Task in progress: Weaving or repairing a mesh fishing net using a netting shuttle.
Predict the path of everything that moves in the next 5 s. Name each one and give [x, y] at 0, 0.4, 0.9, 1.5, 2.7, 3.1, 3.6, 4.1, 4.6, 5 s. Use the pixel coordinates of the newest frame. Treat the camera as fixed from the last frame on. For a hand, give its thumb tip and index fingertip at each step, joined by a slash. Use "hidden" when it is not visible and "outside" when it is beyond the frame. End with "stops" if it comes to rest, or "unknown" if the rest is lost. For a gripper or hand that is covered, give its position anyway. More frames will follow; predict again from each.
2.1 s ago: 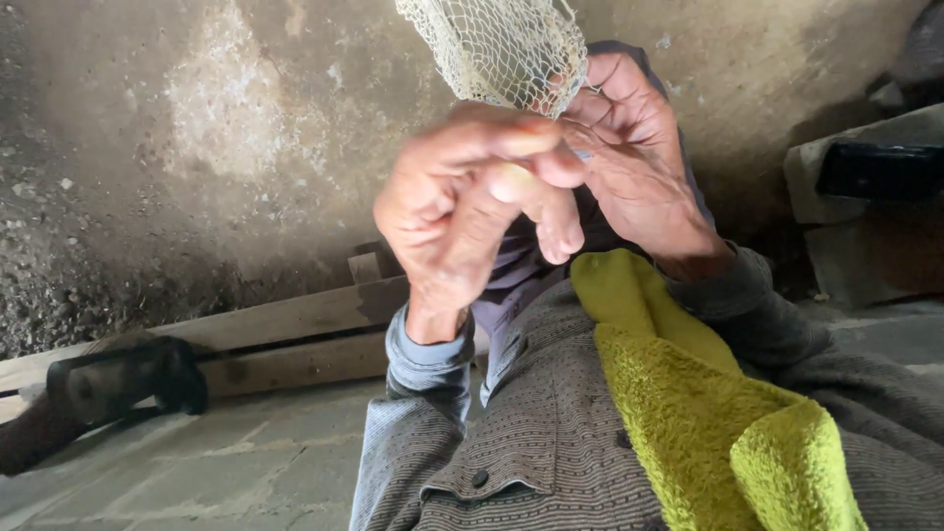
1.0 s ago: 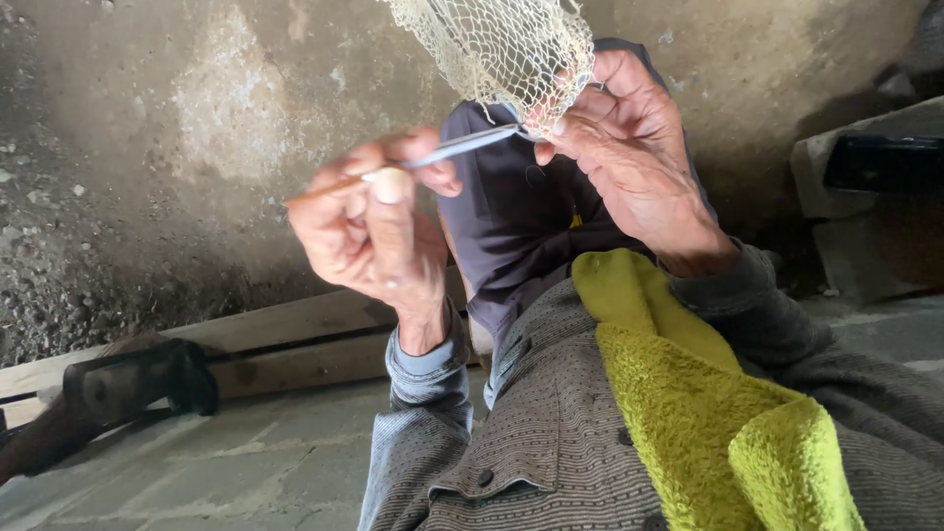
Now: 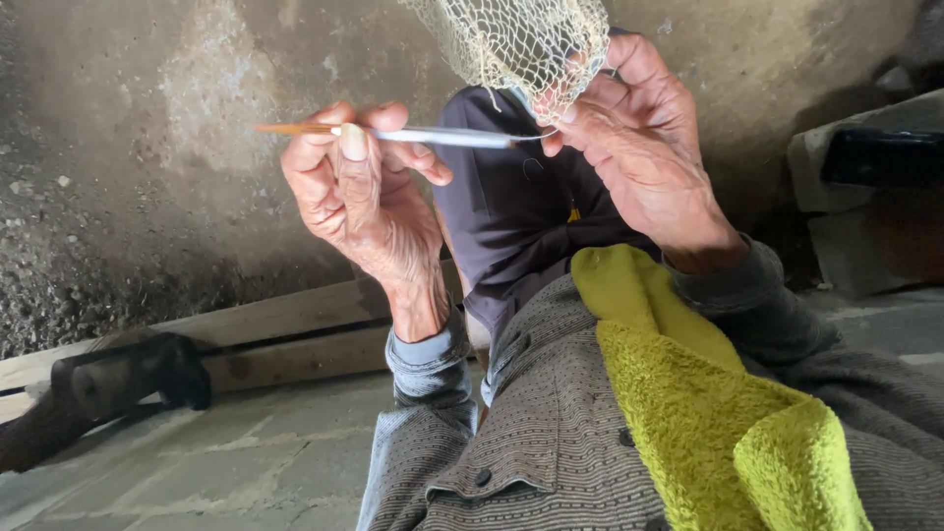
wooden netting shuttle wound with white thread: [391, 134] [427, 153] [384, 163] [441, 156] [493, 192] [503, 191] [534, 184] [557, 150] [636, 171] [609, 66]
left hand: [352, 139]/[346, 119] [411, 147]/[397, 134] [341, 159]/[341, 148] [428, 149]/[412, 133] [549, 172]/[544, 142] [557, 166]/[553, 150] [519, 173]/[544, 178] [559, 164]/[564, 118] [533, 198]/[558, 90] [534, 142]/[515, 95]
right hand: [560, 111]/[576, 69] [556, 103]/[580, 69] [555, 107]/[578, 67] [566, 105]/[590, 69] [566, 112]/[584, 74] [568, 116]/[587, 72] [564, 120]/[586, 80] [566, 117]/[580, 79] [579, 126]/[580, 79] [561, 127]/[565, 90]

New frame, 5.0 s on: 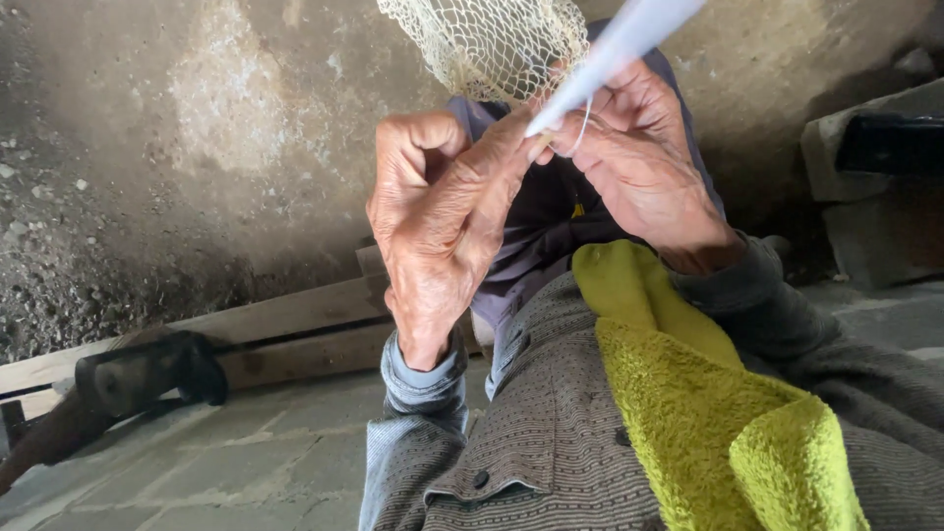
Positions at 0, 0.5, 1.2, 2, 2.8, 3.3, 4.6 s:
white mesh fishing net: [499, 47] [514, 50] [515, 53] [505, 54] [502, 66] [508, 71] [499, 72]
wooden netting shuttle wound with white thread: [597, 66] [481, 52] [437, 55] [422, 61] [448, 158] [379, 152] [385, 155]
left hand: [525, 144]/[502, 99] [520, 122]/[514, 94] [498, 113]/[479, 80] [477, 115]/[462, 84] [522, 190]/[510, 166] [450, 160]/[439, 138] [466, 160]/[448, 138]

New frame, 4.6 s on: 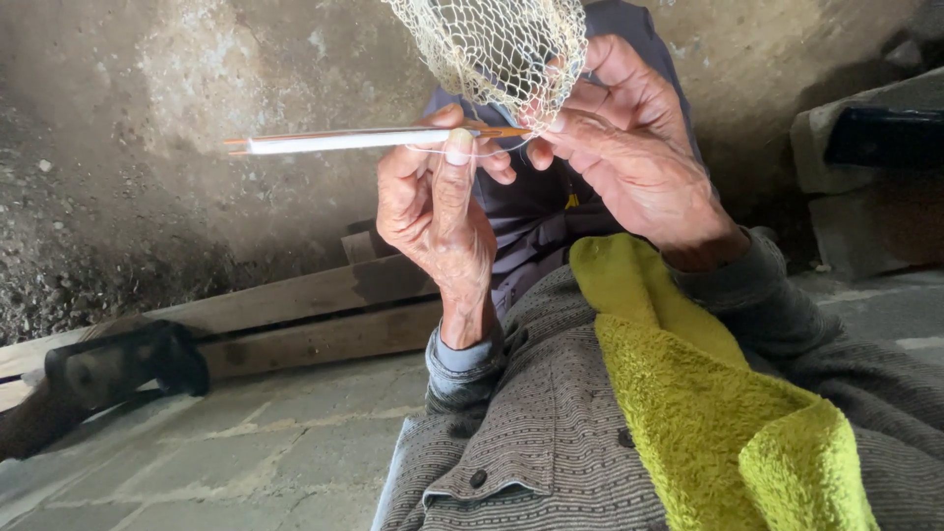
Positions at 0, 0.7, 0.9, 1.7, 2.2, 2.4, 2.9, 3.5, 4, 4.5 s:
wooden netting shuttle wound with white thread: [378, 140] [387, 129] [385, 126] [384, 124] [380, 128] [379, 126] [385, 122] [392, 110] [398, 105] [404, 101]
left hand: [465, 147]/[446, 123] [469, 140]/[454, 116] [466, 139]/[452, 109] [459, 140]/[448, 116] [455, 140]/[445, 113] [457, 141]/[446, 114] [460, 137]/[450, 114] [457, 136]/[457, 105] [464, 135]/[463, 103] [469, 134]/[467, 101]
right hand: [546, 120]/[567, 86] [551, 120]/[565, 78] [553, 121]/[564, 80] [548, 121]/[562, 89] [545, 124]/[555, 91] [540, 125]/[550, 90] [545, 128]/[552, 90] [545, 130]/[562, 91] [547, 126]/[557, 91] [540, 127]/[550, 96]

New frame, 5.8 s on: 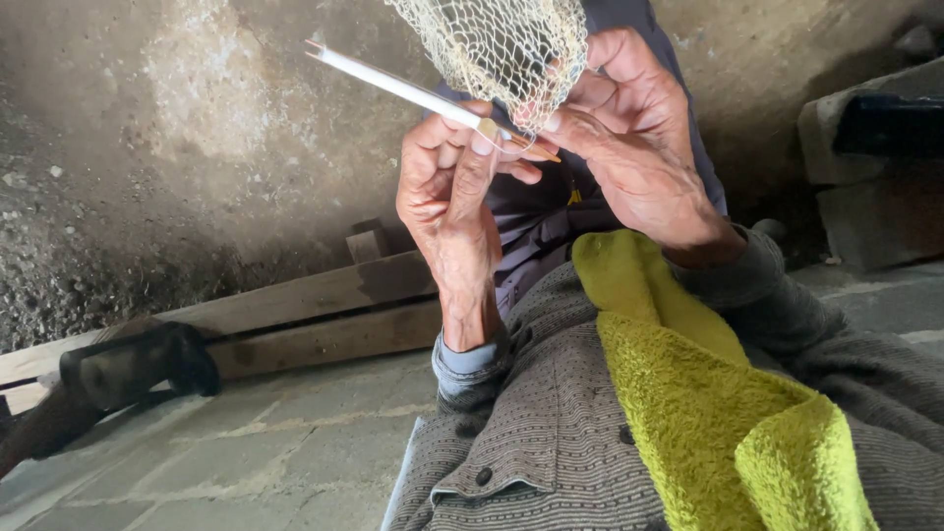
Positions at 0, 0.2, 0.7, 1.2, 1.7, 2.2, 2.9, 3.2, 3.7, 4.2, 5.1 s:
wooden netting shuttle wound with white thread: [432, 102] [438, 105] [453, 99] [492, 114] [458, 111] [446, 131] [438, 110] [425, 138] [439, 158] [426, 163] [526, 144]
left hand: [485, 141]/[477, 112] [481, 141]/[488, 122] [540, 166]/[493, 111] [551, 192]/[473, 109] [534, 176]/[510, 137] [515, 144]/[507, 139] [508, 132]/[486, 124] [500, 136]/[489, 136] [508, 146]/[496, 135] [504, 147]/[483, 155] [566, 211]/[525, 159]

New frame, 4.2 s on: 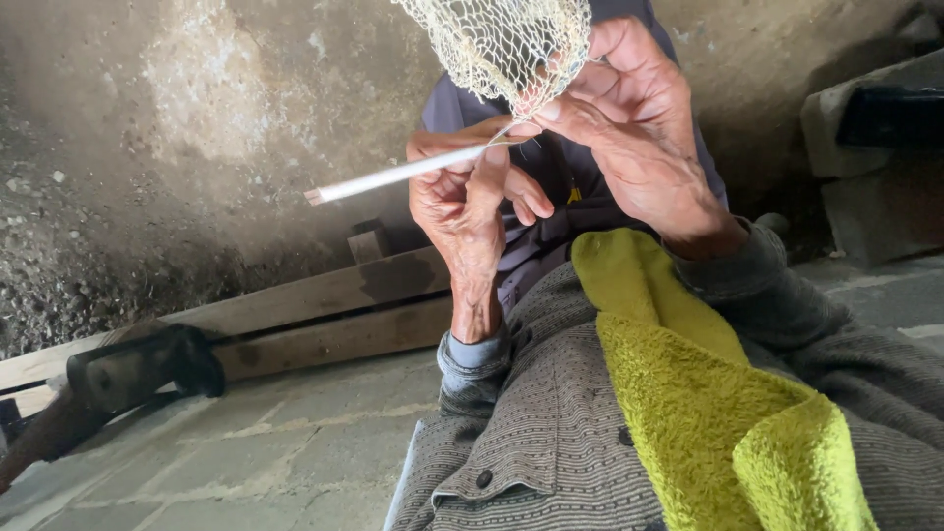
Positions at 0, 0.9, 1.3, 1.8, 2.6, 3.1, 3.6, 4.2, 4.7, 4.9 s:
white mesh fishing net: [509, 44] [499, 48] [508, 48] [508, 52] [510, 35] [512, 30] [503, 36] [514, 29] [490, 11] [479, 13]
wooden netting shuttle wound with white thread: [420, 167] [521, 144] [561, 186] [572, 205] [598, 273] [603, 208] [576, 204] [593, 204] [518, 202] [513, 205]
left hand: [498, 149]/[478, 157] [563, 211]/[521, 160] [582, 218]/[571, 193] [586, 243]/[584, 219] [577, 257]/[574, 201] [613, 247]/[620, 220] [595, 236]/[609, 224] [604, 240]/[616, 224] [545, 237]/[546, 227] [542, 245]/[545, 233]
right hand: [544, 107]/[564, 69] [534, 110]/[563, 69] [544, 103]/[563, 61] [544, 110]/[566, 71] [547, 98]/[573, 59] [542, 106]/[574, 58] [534, 100]/[559, 59] [539, 90]/[563, 52] [548, 89]/[580, 66] [566, 90]/[574, 50]

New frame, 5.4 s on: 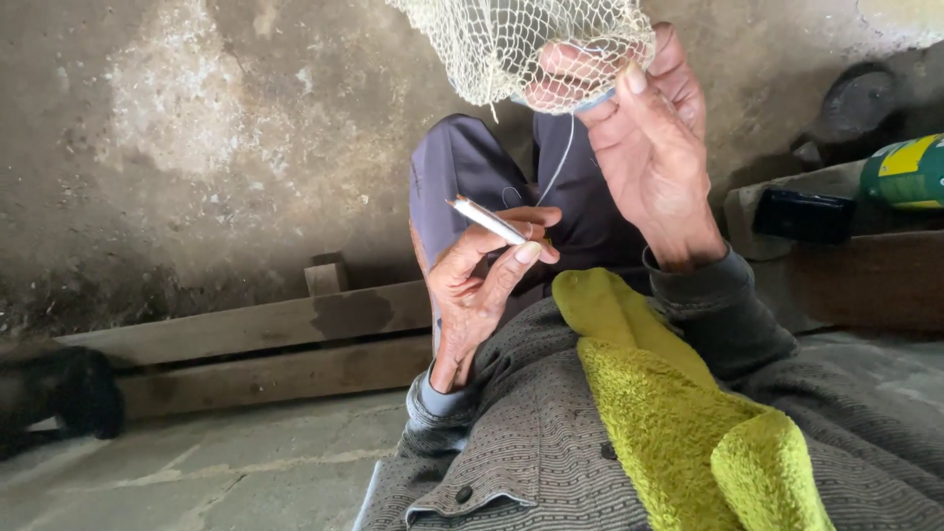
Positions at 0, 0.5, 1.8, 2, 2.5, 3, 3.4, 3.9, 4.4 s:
white mesh fishing net: [531, 47] [515, 67] [521, 71] [499, 80] [515, 87] [523, 84] [526, 78] [523, 76] [515, 76]
wooden netting shuttle wound with white thread: [503, 230] [461, 187] [455, 99] [448, 107] [467, 113] [480, 107] [468, 100] [435, 120] [455, 176]
left hand: [531, 251]/[532, 240] [493, 206]/[496, 197] [497, 122]/[488, 146] [492, 134]/[478, 168] [504, 143]/[501, 172] [507, 142]/[517, 117] [493, 128]/[495, 162] [437, 157]/[465, 165] [472, 199]/[484, 201]
right hand: [628, 72]/[620, 64] [573, 99]/[592, 72] [559, 109]/[570, 84] [548, 145]/[535, 92] [562, 109]/[590, 58] [571, 93]/[580, 60] [573, 93]/[586, 89] [573, 98]/[588, 93] [564, 104]/[582, 95]

